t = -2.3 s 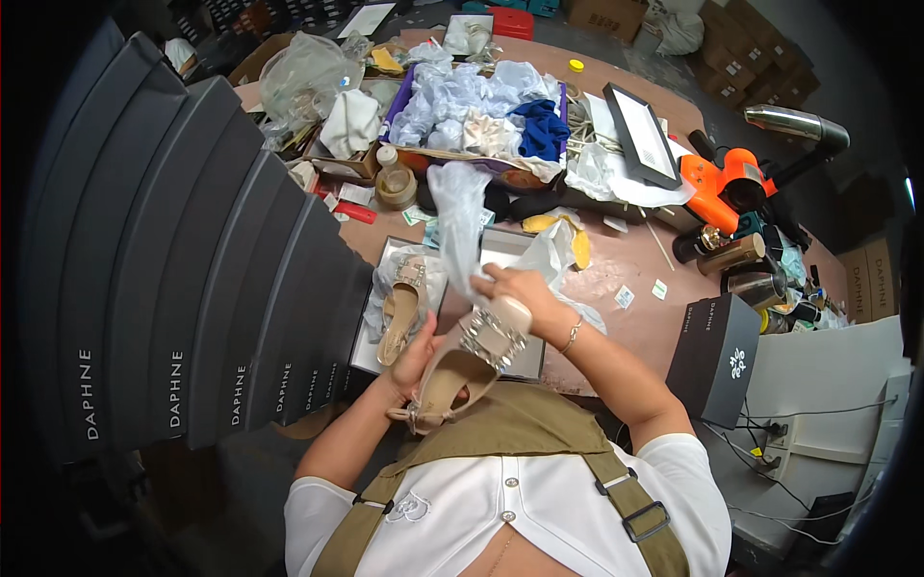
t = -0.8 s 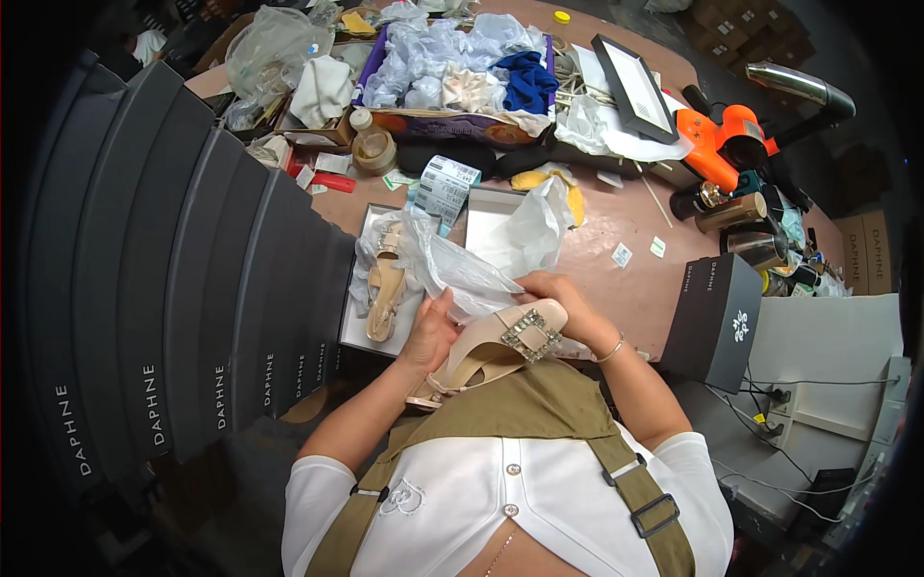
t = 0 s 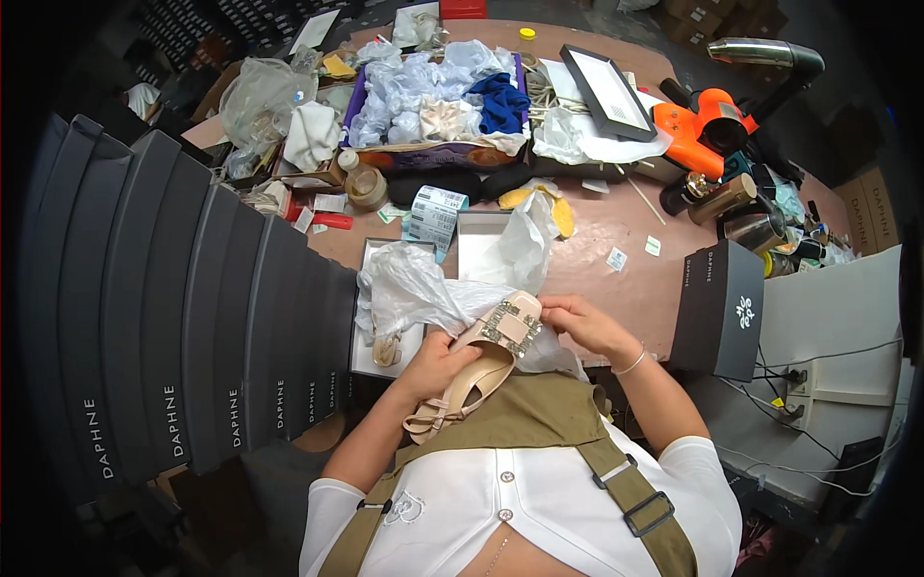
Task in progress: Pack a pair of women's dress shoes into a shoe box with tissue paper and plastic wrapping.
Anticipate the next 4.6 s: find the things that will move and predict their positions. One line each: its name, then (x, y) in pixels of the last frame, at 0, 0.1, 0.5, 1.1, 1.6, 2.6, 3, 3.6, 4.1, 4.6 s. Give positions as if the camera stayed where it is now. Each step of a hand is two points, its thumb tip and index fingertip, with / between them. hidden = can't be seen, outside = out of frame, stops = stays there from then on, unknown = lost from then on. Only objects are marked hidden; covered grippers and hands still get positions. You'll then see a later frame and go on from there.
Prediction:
beige jeweled slingback shoe: (476, 366) (483, 372) (482, 374) (479, 363) (443, 373) (437, 347) (476, 324) (475, 336) (479, 320) (486, 312)
translucent white wrapping sheet: (440, 296) (449, 295) (442, 298) (461, 338) (473, 337) (487, 301) (463, 254) (468, 266) (461, 261) (494, 258)
left hand: (476, 354)/(484, 329) (481, 361)/(488, 339) (487, 359)/(494, 326) (481, 348)/(488, 313) (460, 336)/(462, 299) (440, 323)/(435, 276) (462, 292)/(445, 255) (469, 288)/(445, 245) (469, 283)/(453, 250) (484, 292)/(465, 244)
right hand: (541, 310)/(524, 306) (545, 295)/(524, 291) (442, 294)/(432, 275) (541, 323)/(526, 300) (502, 358)/(501, 353) (522, 283)/(535, 288) (467, 268)/(473, 263) (482, 322)/(476, 307) (477, 286)/(487, 261) (532, 258)/(534, 260)

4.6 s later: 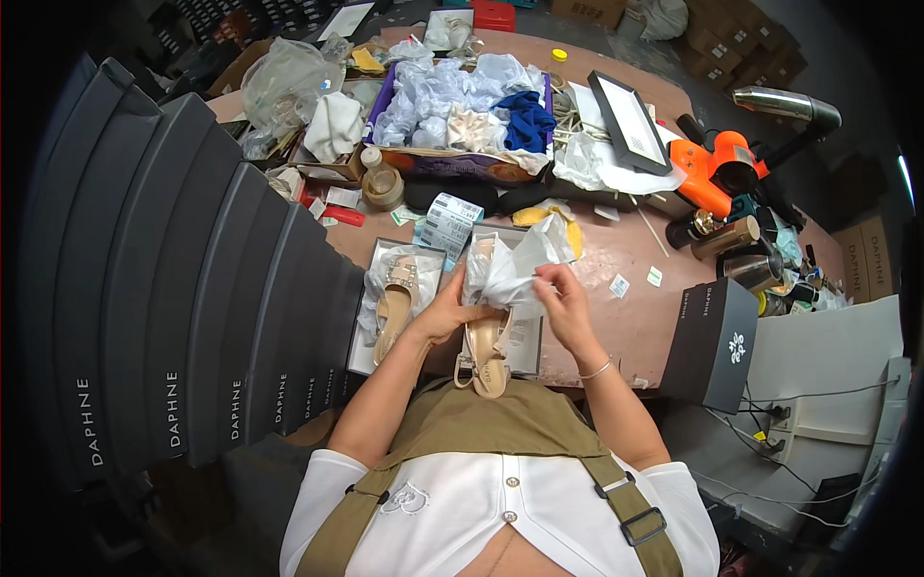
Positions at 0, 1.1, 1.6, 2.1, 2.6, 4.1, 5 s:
beige jeweled slingback shoe: (485, 325) (545, 229) stops
translucent white wrapping sheet: (505, 274) (573, 209) (441, 331) (456, 254) (421, 115) hidden hidden
translucent white wrapping sheet: hidden hidden hidden hidden hidden (478, 220) (497, 300)
translucent white wrapping sheet: hidden hidden hidden hidden hidden (487, 171) (548, 287)
left hand: (492, 306)/(476, 257) (372, 298)/(370, 283) (417, 286)/(413, 270) (408, 289)/(429, 258) (389, 118)/(387, 103) (460, 184)/(454, 176) (472, 282)/(483, 286)
right hand: (542, 278)/(544, 280) (613, 139)/(596, 137) (444, 295)/(441, 281) (464, 284)/(457, 262) (509, 130)/(508, 123) (498, 207)/(505, 212) (552, 279)/(556, 291)

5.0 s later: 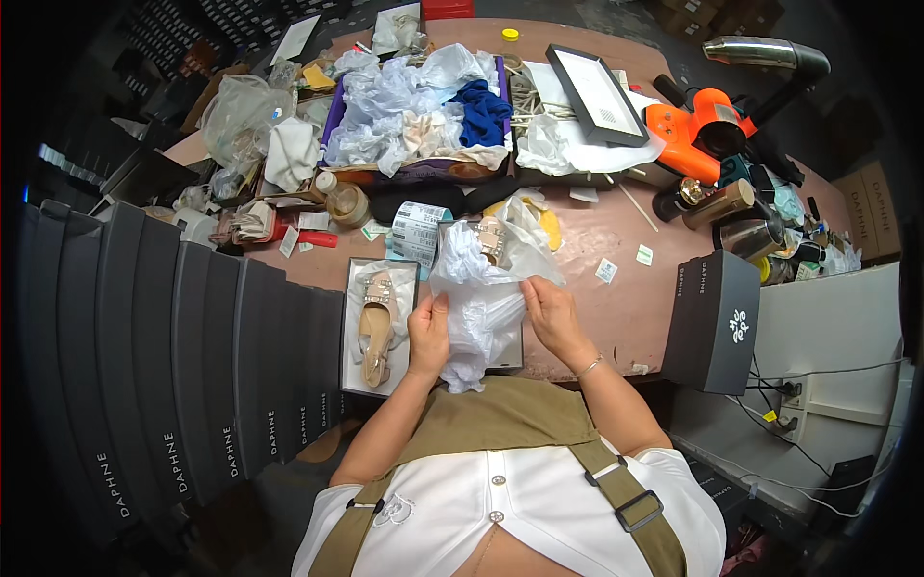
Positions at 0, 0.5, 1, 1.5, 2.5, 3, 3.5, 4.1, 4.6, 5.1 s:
translucent white wrapping sheet: (468, 310) (426, 294) (470, 309) (496, 282) (512, 353) (493, 351) (481, 354) (474, 346) (476, 346) (471, 313)
translucent white wrapping sheet: (488, 314) (617, 258) (604, 268) stops
left hand: (440, 295)/(455, 296) (379, 282)/(387, 279) (438, 312)/(445, 285) (423, 327)/(426, 292) (401, 369)/(401, 352) (362, 358)/(370, 344) (377, 360)/(389, 348) (374, 337)/(380, 325) (350, 317)/(358, 311) (353, 343)/(353, 338)
right hand: (522, 282)/(529, 293) (640, 250)/(643, 258) (516, 276)/(499, 253) (601, 209)/(589, 193) (627, 318)/(615, 301) (635, 311)/(623, 307) (544, 343)/(527, 298) (514, 328)/(521, 321) (624, 353)/(623, 345) (511, 310)/(505, 299)

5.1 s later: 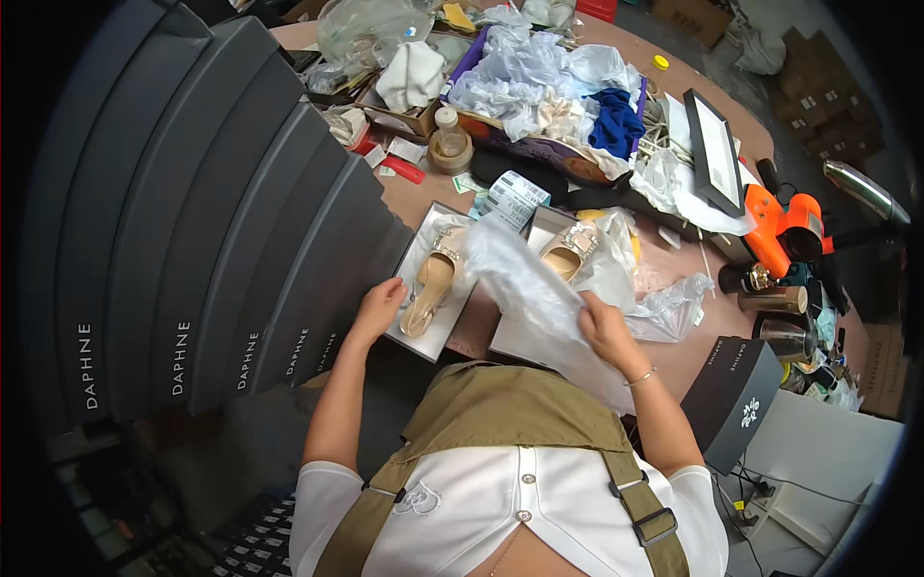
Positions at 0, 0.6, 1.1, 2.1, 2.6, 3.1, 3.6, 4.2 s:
beige jeweled slingback shoe: (433, 283) (473, 366) (499, 389) (495, 363) (494, 363) (453, 406) (460, 389) (504, 334)
translucent white wrapping sheet: (541, 303) (521, 210) (489, 303) (491, 298) (481, 291) (510, 345) (514, 330) (486, 269)
left hand: (405, 286)/(404, 280) (431, 369)/(460, 349) (508, 324)/(516, 315) (493, 334)/(505, 319) (489, 337)/(498, 304) (481, 327)/(492, 295) (492, 337)/(492, 293) (483, 271)/(482, 251)
right hand: (581, 315)/(578, 303) (548, 281)/(545, 272) (535, 347)/(530, 332) (554, 323)/(547, 322) (551, 309)/(545, 304) (522, 363)/(517, 348) (551, 343)/(552, 321) (493, 255)/(499, 254)

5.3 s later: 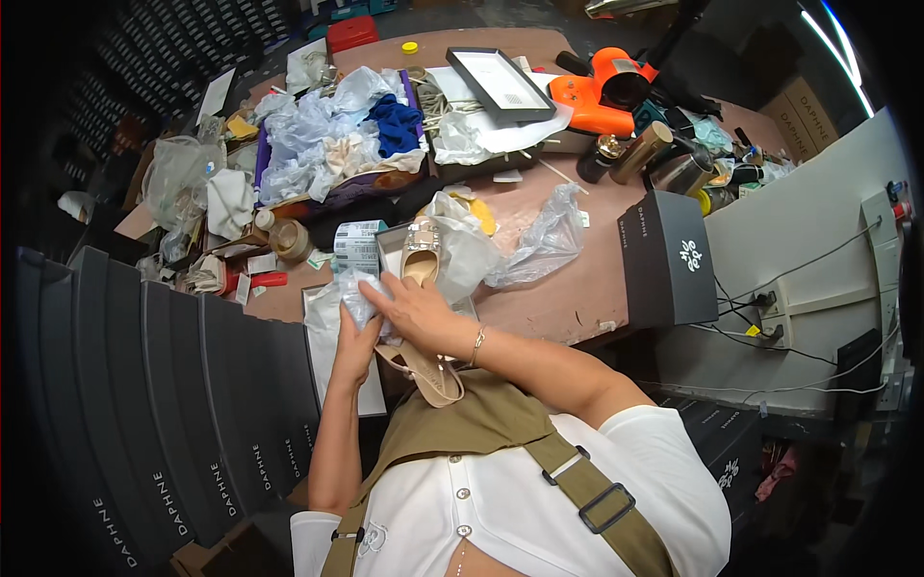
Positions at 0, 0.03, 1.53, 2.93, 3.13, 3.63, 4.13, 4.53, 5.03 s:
beige jeweled slingback shoe: (419, 364) (419, 362) (322, 359) stops
translucent white wrapping sheet: (357, 297) (361, 295) (318, 312) stops
translucent white wrapping sheet: (543, 241) (543, 241) (556, 258) (436, 356) (441, 355) (443, 337) (410, 347) (418, 335) (368, 310)
left hand: (381, 314)/(364, 286) (381, 313)/(364, 286) (532, 327)/(514, 266) (357, 380)/(343, 364) (351, 380)/(340, 366) (320, 359)/(325, 354) (317, 353)/(324, 331) (312, 342)/(316, 324) (342, 318)/(333, 296)
right hand: (393, 318)/(379, 295) (391, 311)/(378, 285) (570, 270)/(572, 266) (516, 312)/(513, 277) (526, 302)/(524, 280) (554, 280)/(552, 280) (438, 335)/(430, 318) (534, 301)/(525, 281) (404, 299)/(410, 294)

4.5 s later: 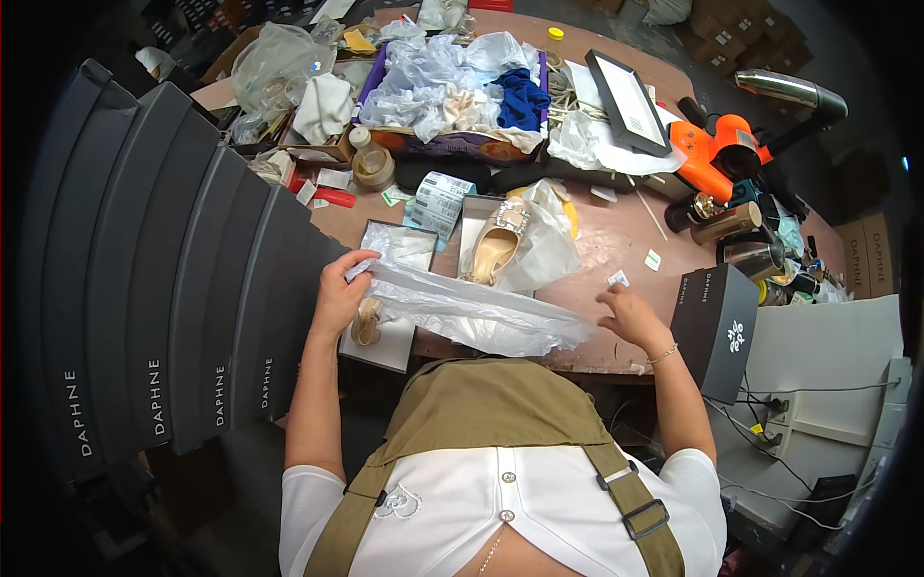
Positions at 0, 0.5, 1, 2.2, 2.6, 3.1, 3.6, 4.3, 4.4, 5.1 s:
beige jeweled slingback shoe: (495, 245) (495, 245) (495, 245) (504, 256) (453, 303) (453, 392) (463, 393) (470, 378) stops
translucent white wrapping sheet: (474, 309) (436, 266) (463, 283) (604, 245) (579, 160) (476, 249) (521, 266) (439, 268) (440, 273) (447, 298)
left hand: (366, 276)/(377, 260) (410, 265)/(402, 238) (422, 241)/(422, 227) (484, 249)/(477, 218) (446, 275)/(470, 267) (429, 314)/(443, 325) (440, 309)/(440, 297) (439, 301)/(450, 285) (442, 303)/(461, 290) (461, 349)/(471, 323)
right hand: (589, 318)/(588, 297) (478, 269)/(484, 266) (495, 306)/(493, 288) (624, 296)/(622, 291) (577, 223)/(567, 206) (461, 305)/(462, 298) (494, 319)/(486, 310) (503, 337)/(497, 325) (505, 345)/(497, 334) (541, 336)/(528, 330)

